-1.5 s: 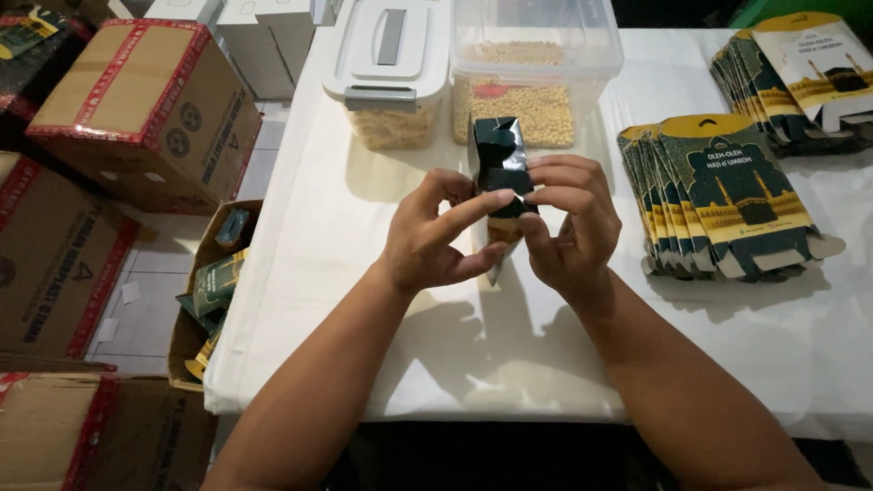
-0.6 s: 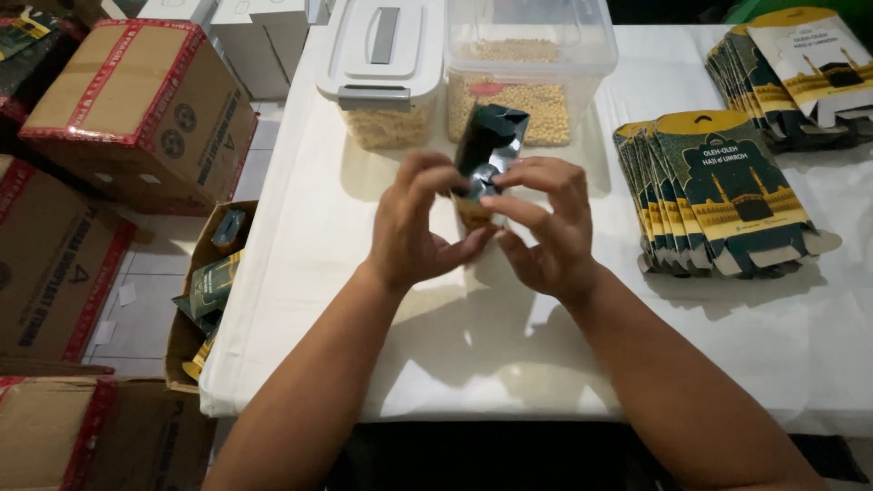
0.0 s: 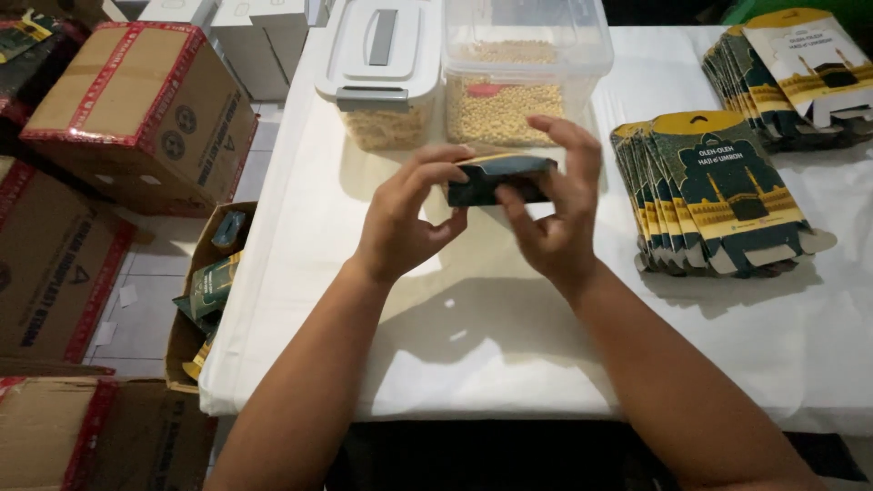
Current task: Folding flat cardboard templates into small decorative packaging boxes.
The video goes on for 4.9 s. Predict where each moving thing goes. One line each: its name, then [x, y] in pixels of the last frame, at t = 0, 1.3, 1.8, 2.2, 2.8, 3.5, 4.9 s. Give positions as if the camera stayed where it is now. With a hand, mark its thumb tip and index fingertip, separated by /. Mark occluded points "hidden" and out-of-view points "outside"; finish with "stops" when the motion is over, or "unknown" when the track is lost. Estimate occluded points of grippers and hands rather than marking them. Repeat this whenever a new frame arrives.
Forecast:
green and gold packaging box: [499, 183] [473, 181] [470, 184] [465, 187] [468, 151] [474, 184] [482, 163]
left hand: [467, 199]/[468, 173] [477, 201]/[482, 178] [477, 203]/[484, 177] [476, 203]/[473, 189] [451, 175]/[429, 138] [502, 241]/[472, 170] [482, 213]/[436, 118]
right hand: [499, 187]/[516, 180] [499, 192]/[489, 166] [490, 184]/[495, 165] [478, 204]/[479, 162] [506, 175]/[516, 135] [505, 243]/[494, 181] [492, 196]/[531, 128]

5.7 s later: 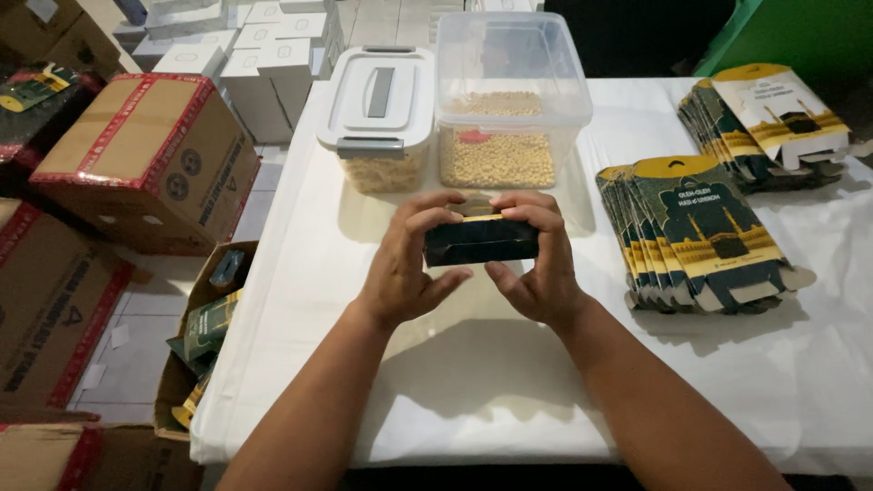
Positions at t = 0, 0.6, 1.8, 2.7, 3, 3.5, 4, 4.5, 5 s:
green and gold packaging box: [480, 235] [484, 177] [454, 219] [454, 225] [451, 236] [449, 234] [452, 245] [456, 246] [454, 210]
left hand: [479, 277]/[457, 217] [430, 209]/[395, 172] [483, 264]/[420, 156] [471, 264]/[430, 171] [435, 222]/[424, 168] [417, 214]/[429, 183] [449, 237]/[424, 237] [452, 229]/[435, 223] [441, 240]/[411, 159]
right hand: [485, 260]/[506, 214] [494, 218]/[570, 150] [524, 231]/[486, 197] [501, 228]/[496, 222] [491, 222]/[495, 203] [483, 230]/[507, 188] [467, 240]/[486, 213] [492, 229]/[497, 206] [487, 221]/[498, 163]

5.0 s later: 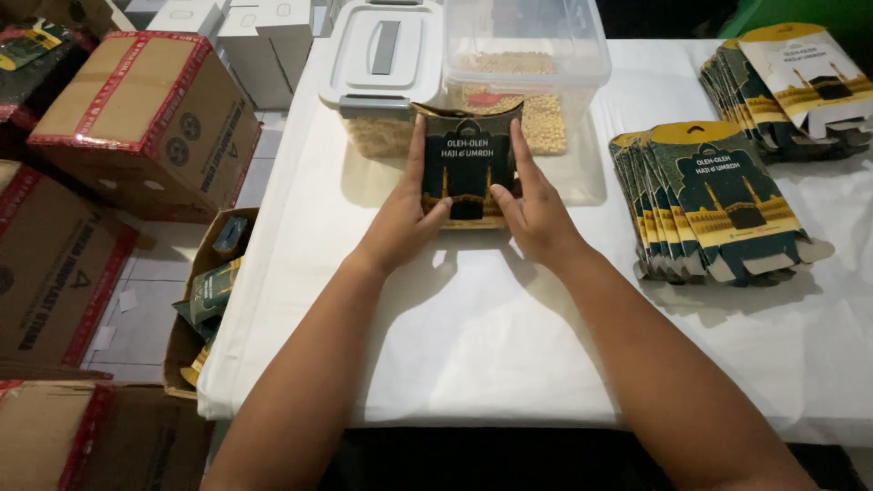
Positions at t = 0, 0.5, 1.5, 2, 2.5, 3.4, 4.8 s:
green and gold packaging box: [468, 166] [437, 168] [170, 352] stops
green and gold packaging box: [730, 198] [730, 198] [730, 198] [730, 198] [732, 202] [449, 164] [473, 151]
left hand: [451, 203]/[421, 116] [438, 210]/[399, 125] [150, 258]/[141, 244] [474, 185]/[460, 151] [478, 217]/[482, 192] [378, 153]/[418, 152] [472, 213]/[418, 127]
right hand: [498, 184]/[512, 122] [485, 197]/[511, 129] [460, 243]/[460, 178] [525, 190]/[527, 172] [690, 224]/[743, 183] [485, 171]/[508, 189] [519, 208]/[525, 118]

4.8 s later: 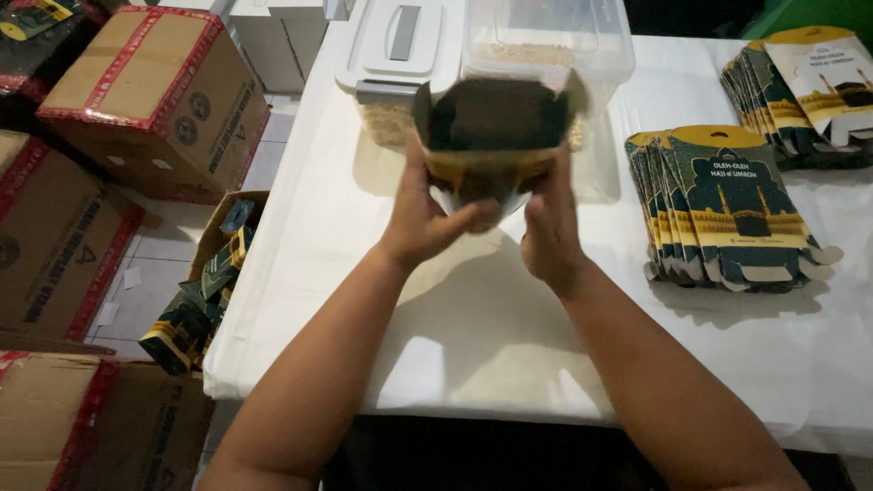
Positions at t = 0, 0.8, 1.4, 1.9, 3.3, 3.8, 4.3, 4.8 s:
green and gold packaging box: [491, 143] [496, 164] [494, 177] [492, 175] [499, 160] [508, 167] [495, 168] [492, 162]
left hand: [486, 206]/[436, 116] [495, 210]/[424, 116] [449, 151]/[456, 132] [495, 218]/[503, 178] [461, 171]/[436, 101] [514, 232]/[501, 177] [501, 212]/[497, 186] [501, 214]/[475, 165]
right hand: [536, 203]/[545, 113] [523, 165]/[515, 134] [560, 175]/[561, 137] [524, 208]/[529, 177] [544, 168]/[554, 140] [537, 179]/[521, 177] [501, 196]/[515, 192] [502, 209]/[497, 180]

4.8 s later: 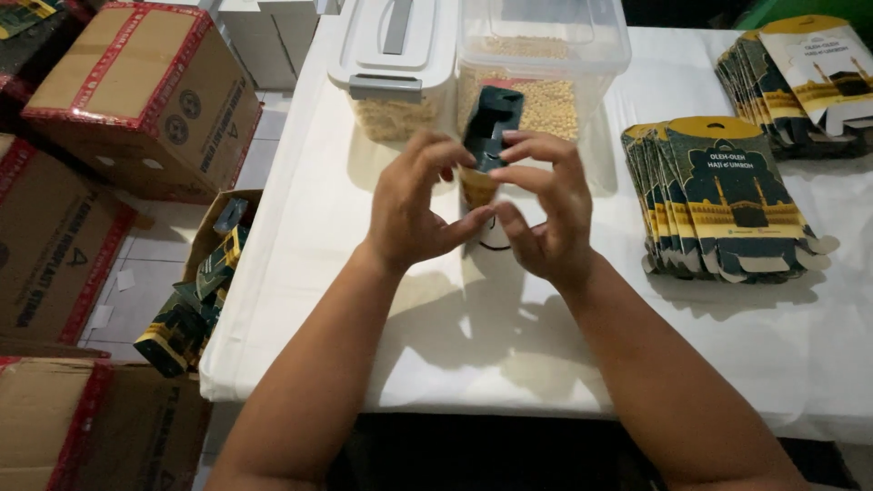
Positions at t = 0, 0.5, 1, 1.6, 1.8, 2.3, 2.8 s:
left hand: [498, 209]/[471, 160] [477, 175]/[462, 132] [491, 189]/[491, 148] [488, 183]/[489, 158] [466, 175]/[476, 148] [476, 178]/[480, 164] [483, 192]/[484, 169]
right hand: [499, 205]/[493, 175] [554, 167]/[545, 151] [486, 174]/[500, 166] [504, 167]/[507, 178] [520, 155]/[498, 142] [499, 176]/[496, 149] [494, 170]/[491, 144]

